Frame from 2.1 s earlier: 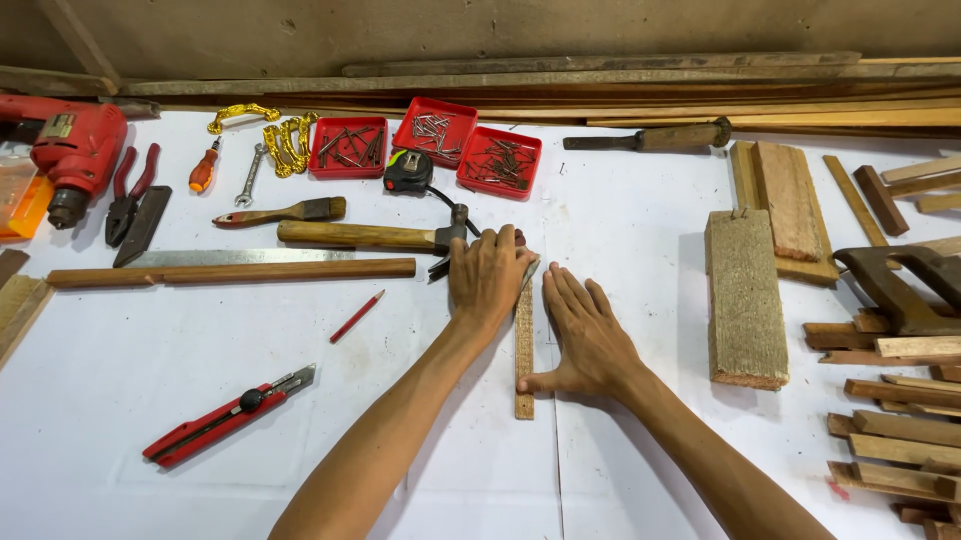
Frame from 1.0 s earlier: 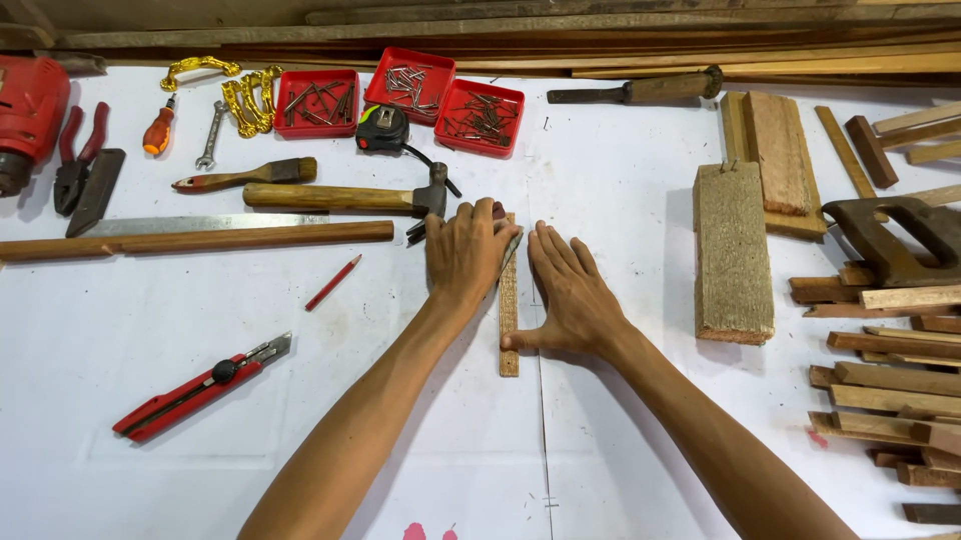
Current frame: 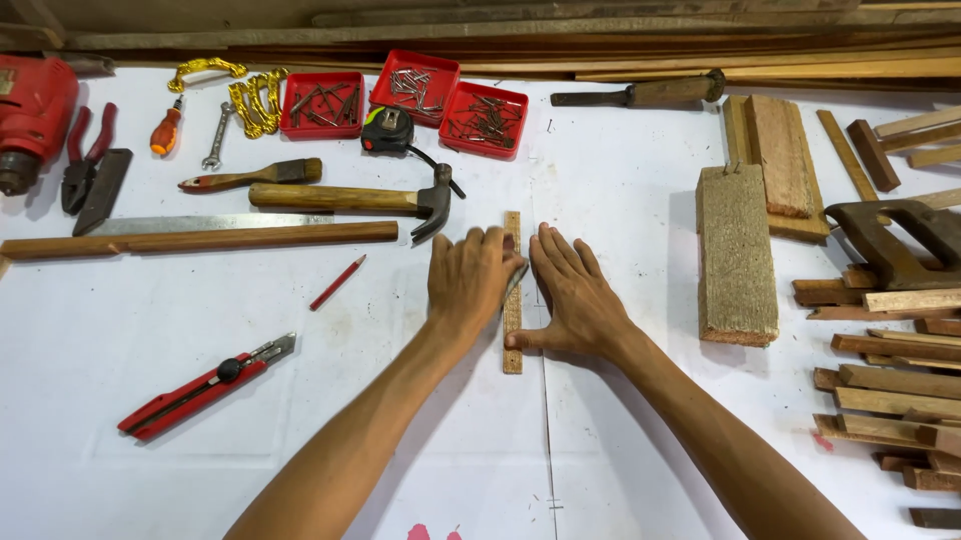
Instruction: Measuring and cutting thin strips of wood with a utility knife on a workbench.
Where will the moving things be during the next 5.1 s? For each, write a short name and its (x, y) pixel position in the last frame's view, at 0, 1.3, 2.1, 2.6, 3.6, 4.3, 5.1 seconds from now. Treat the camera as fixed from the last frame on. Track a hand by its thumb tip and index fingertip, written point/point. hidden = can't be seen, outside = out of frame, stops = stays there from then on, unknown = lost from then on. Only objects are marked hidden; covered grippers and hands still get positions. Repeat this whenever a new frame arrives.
folded piece of sandpaper: (512, 274) (511, 316) (505, 308) (506, 353) (504, 304) (511, 242) (515, 224)
left hand: (522, 261)/(496, 245) (524, 301)/(500, 282) (522, 288)/(496, 270) (525, 343)/(500, 327) (514, 283)/(491, 282) (515, 224)/(493, 219) (521, 209)/(499, 202)
right hand: (506, 351)/(539, 239) (509, 368)/(532, 246) (505, 355)/(509, 257) (534, 288)/(509, 260) (518, 295)/(516, 254) (509, 330)/(540, 216) (513, 330)/(540, 218)

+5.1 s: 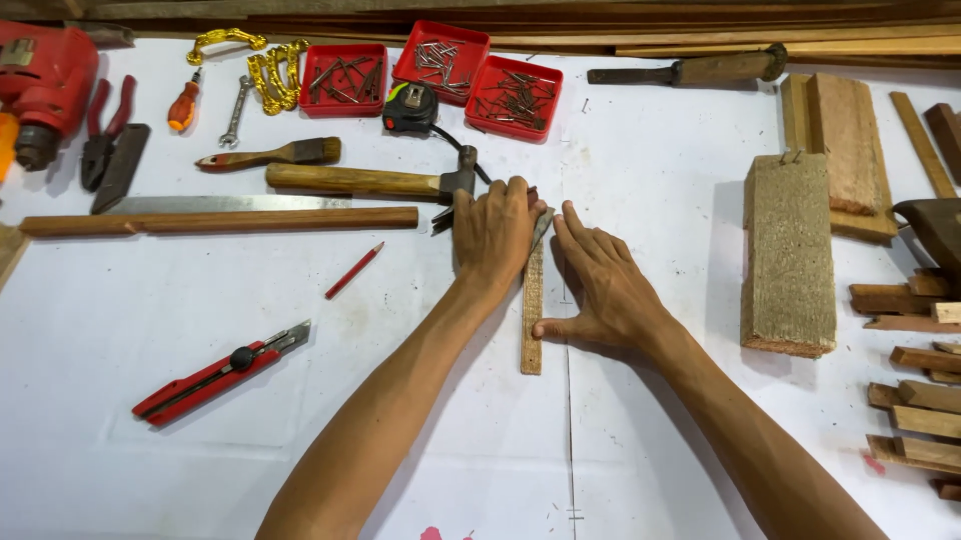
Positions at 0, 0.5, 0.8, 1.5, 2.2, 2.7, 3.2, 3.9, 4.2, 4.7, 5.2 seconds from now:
short thin wooden strip: (533, 287) (533, 289) (530, 294) (527, 292) (528, 295) (537, 286) (530, 290) (534, 300) (533, 299) (542, 281) (545, 268)
folded piece of sandpaper: (538, 224) (533, 279) (530, 312) (534, 233) (533, 265) (548, 222) (529, 349) (460, 311) (448, 325) stops
left hand: (544, 207)/(520, 200) (540, 262)/(515, 254) (538, 293)/(513, 285) (541, 214)/(515, 205) (536, 241)/(514, 240) (555, 204)/(530, 193) (540, 338)/(514, 328) (456, 309)/(440, 261) (533, 311)/(514, 309) (543, 287)/(539, 291) (528, 282)/(541, 310)
right hand: (532, 343)/(565, 219) (532, 341)/(564, 226) (533, 352)/(559, 234) (528, 343)/(561, 223) (530, 347)/(559, 227) (532, 331)/(572, 220) (550, 292)/(543, 241) (551, 326)/(543, 280) (561, 309)/(547, 277) (562, 321)/(550, 275) (543, 365)/(539, 302)

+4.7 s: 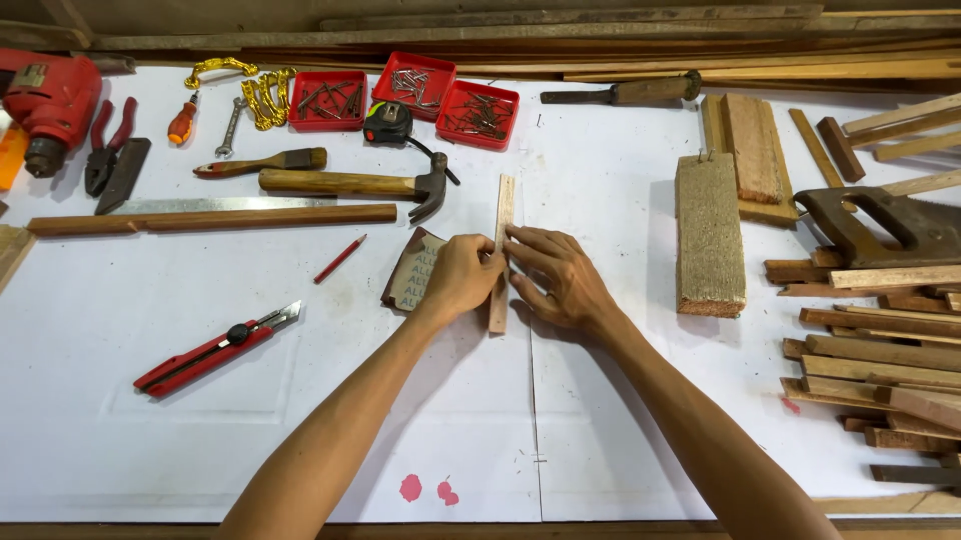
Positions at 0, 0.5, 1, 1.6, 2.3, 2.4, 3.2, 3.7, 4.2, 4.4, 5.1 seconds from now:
short thin wooden strip: (502, 253) (500, 230) (210, 239) (77, 380) outside outside (16, 334) (16, 334) (16, 334) (16, 334) hidden
left hand: (502, 256)/(500, 262) (485, 236)/(497, 262) (177, 282)/(212, 288) (55, 424)/(42, 412) outside outside outside (129, 371)/(101, 346) (390, 327)/(379, 299) (479, 290)/(473, 260) (685, 273)/(688, 248)
right hand: (517, 279)/(506, 242) (499, 303)/(493, 247) (230, 347)/(161, 303) (86, 436)/(57, 388) outside outside (36, 372)/(22, 332) (264, 354)/(267, 335) (499, 320)/(502, 302) (564, 301)/(566, 280) (729, 271)/(732, 243)

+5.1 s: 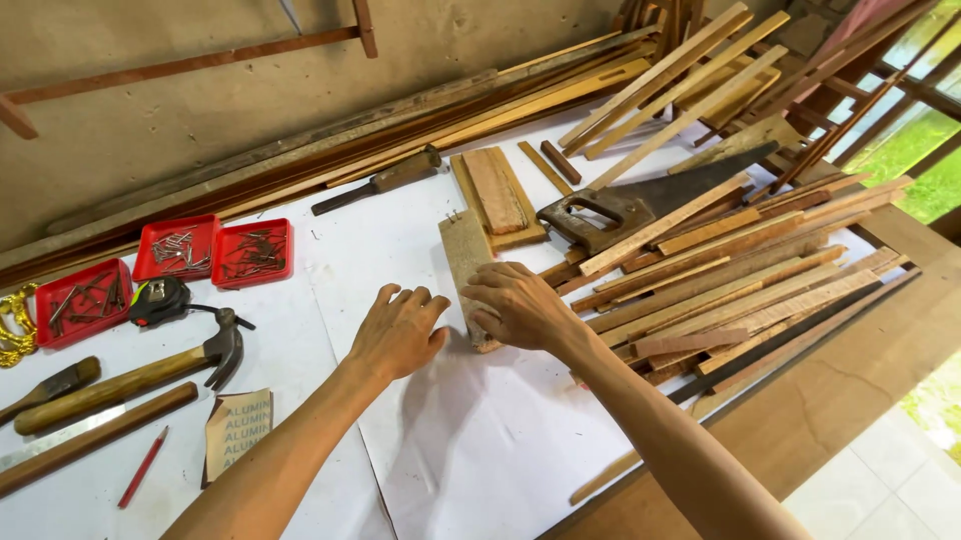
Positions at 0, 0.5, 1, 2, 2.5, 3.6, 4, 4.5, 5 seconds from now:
long wooden strip: (688, 118) (688, 118) (688, 118) (688, 118) (688, 118) (691, 96) (709, 65) (651, 37) (457, 100)
left hand: (445, 330)/(442, 306) (481, 388)/(485, 347) (524, 486)/(532, 441) (595, 268)/(593, 249) (620, 209)/(620, 191) (626, 161)/(621, 157) (635, 112)/(630, 100) (553, 134)/(558, 160) (369, 223)/(383, 240)
right hand: (473, 315)/(466, 291) (541, 396)/(530, 351) (597, 526)/(593, 469) (687, 273)/(682, 241) (658, 210)/(654, 186) (651, 140)/(650, 127) (665, 118)/(665, 83) (603, 139)/(594, 83) (429, 219)/(396, 171)

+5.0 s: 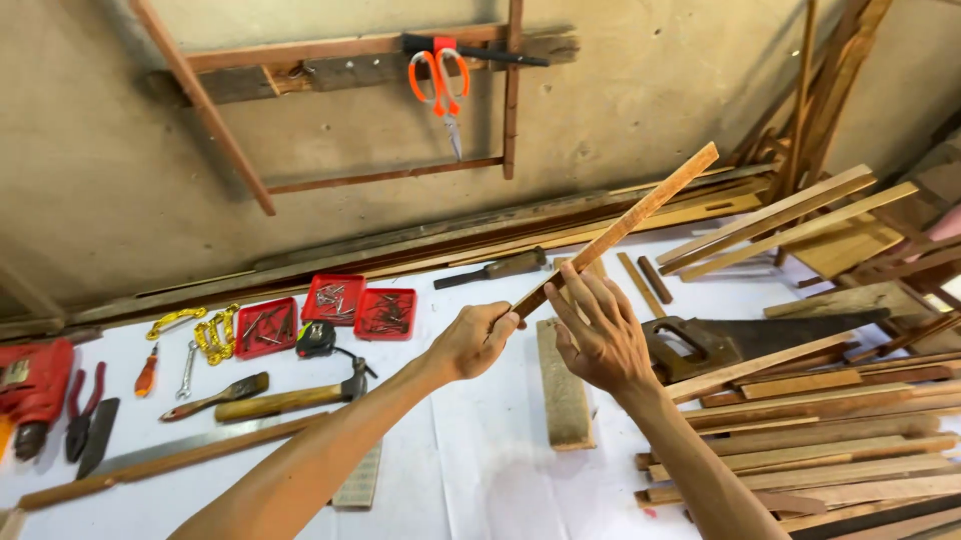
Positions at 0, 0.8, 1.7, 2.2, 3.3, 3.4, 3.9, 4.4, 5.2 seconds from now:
long wooden strip: (608, 239) (509, 366) (434, 479) (419, 479) (429, 461) (431, 451) (447, 443) (454, 418) (449, 415)
left hand: (513, 316)/(518, 330) (404, 478)/(391, 452) outside outside outside outside/(388, 535) (462, 497)/(443, 498) (465, 463)/(449, 465) (434, 517)/(424, 482)
right hand: (562, 324)/(548, 284) (477, 488)/(453, 446) outside/(393, 518) (415, 531)/(419, 492) (409, 533)/(416, 474) (416, 517)/(422, 463) (453, 458)/(442, 432) (457, 439)/(448, 406) (446, 493)/(436, 449)

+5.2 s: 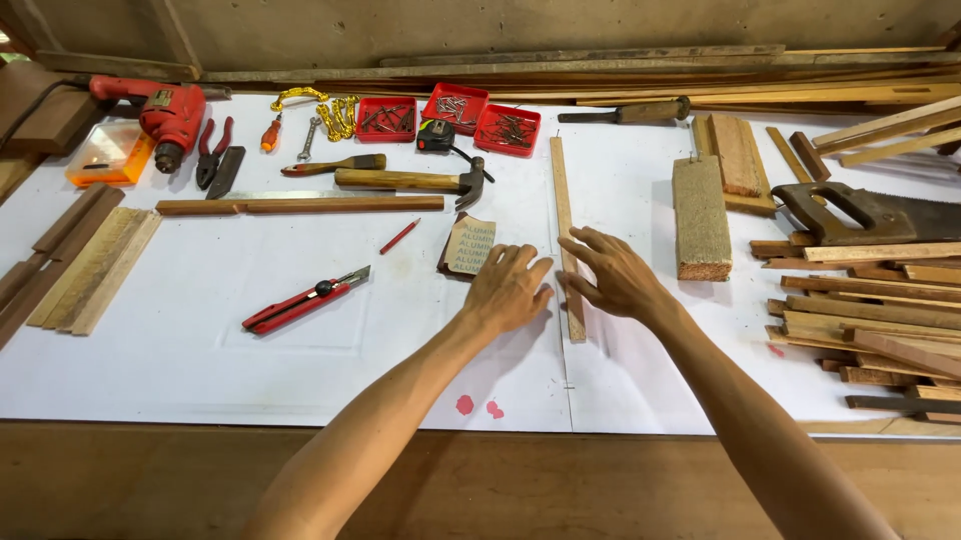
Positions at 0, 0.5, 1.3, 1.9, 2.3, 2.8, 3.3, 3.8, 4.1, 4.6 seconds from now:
folded piece of sandpaper: (467, 245) (466, 245) (484, 225) (560, 318) (563, 289) (566, 206) (565, 196) (565, 231) stops
long wooden strip: (566, 235) (566, 235) (566, 235) (571, 240) (568, 236) (567, 255) (567, 260) (564, 254) stops
left hand: (551, 292)/(546, 263) (454, 243)/(449, 212) (473, 216)/(476, 212) (579, 305)/(556, 302) (580, 273)/(557, 270) (574, 186)/(561, 183) (572, 171)/(563, 166) (572, 207)/(562, 206) stops
right hand: (564, 277)/(562, 240) (479, 276)/(481, 210) (491, 270)/(482, 199) (588, 368)/(582, 313) (583, 326)/(583, 281) (565, 248)/(582, 191) (564, 250)/(577, 181) (563, 256)/(578, 225) (559, 255)/(578, 213) (559, 252)/(582, 208)

